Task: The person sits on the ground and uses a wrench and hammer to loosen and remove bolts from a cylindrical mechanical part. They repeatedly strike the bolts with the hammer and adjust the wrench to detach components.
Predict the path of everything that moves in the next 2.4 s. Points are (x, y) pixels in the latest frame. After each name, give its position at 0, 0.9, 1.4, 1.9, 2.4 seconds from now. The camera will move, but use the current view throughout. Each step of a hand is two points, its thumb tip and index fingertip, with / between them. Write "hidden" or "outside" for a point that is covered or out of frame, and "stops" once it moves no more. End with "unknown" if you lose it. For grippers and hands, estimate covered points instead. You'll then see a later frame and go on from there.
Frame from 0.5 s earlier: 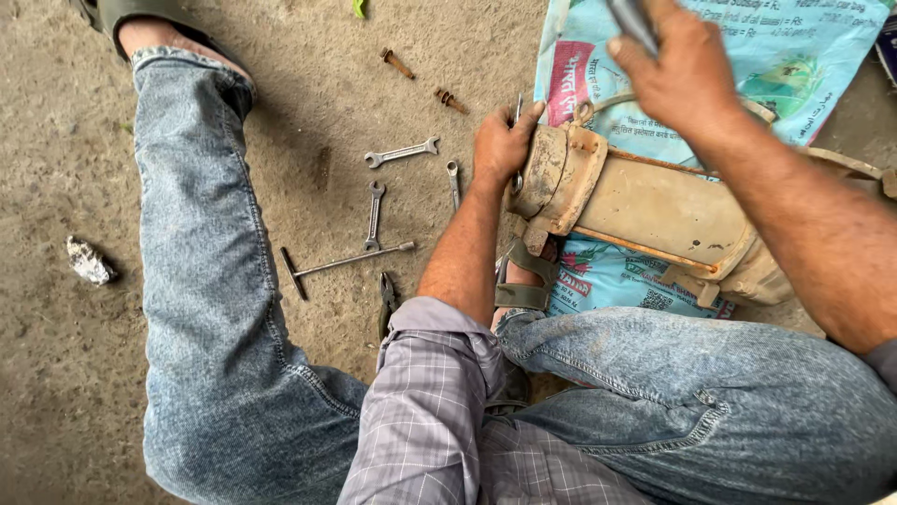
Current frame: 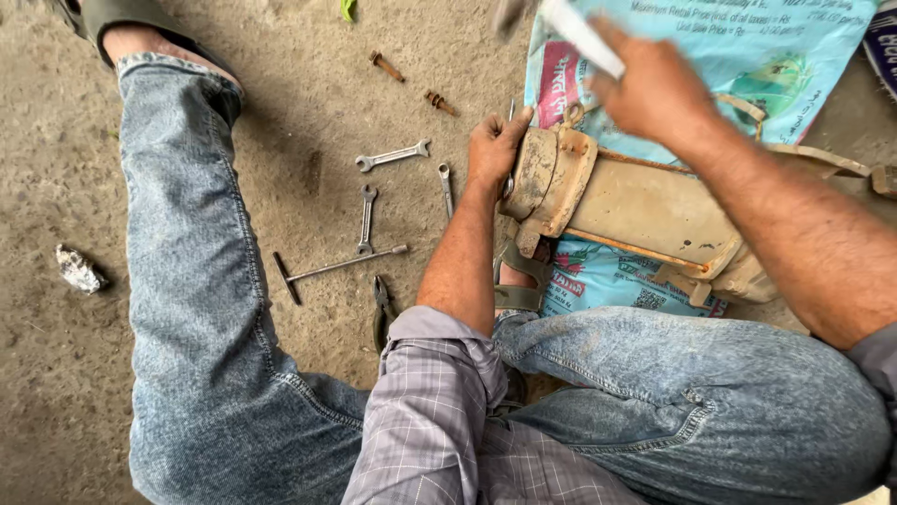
metal-handled hammer: (577, 35) (593, 37) (616, 42) (597, 58) (590, 46)
left hand: (531, 109)/(513, 138) (518, 122)/(510, 143) (514, 139)/(505, 151) (553, 119)/(515, 138) (539, 118)/(517, 122)
right hand: (588, 86)/(588, 36) (602, 97)/(605, 42) (625, 86)/(636, 31) (610, 98)/(617, 54) (601, 96)/(610, 43)

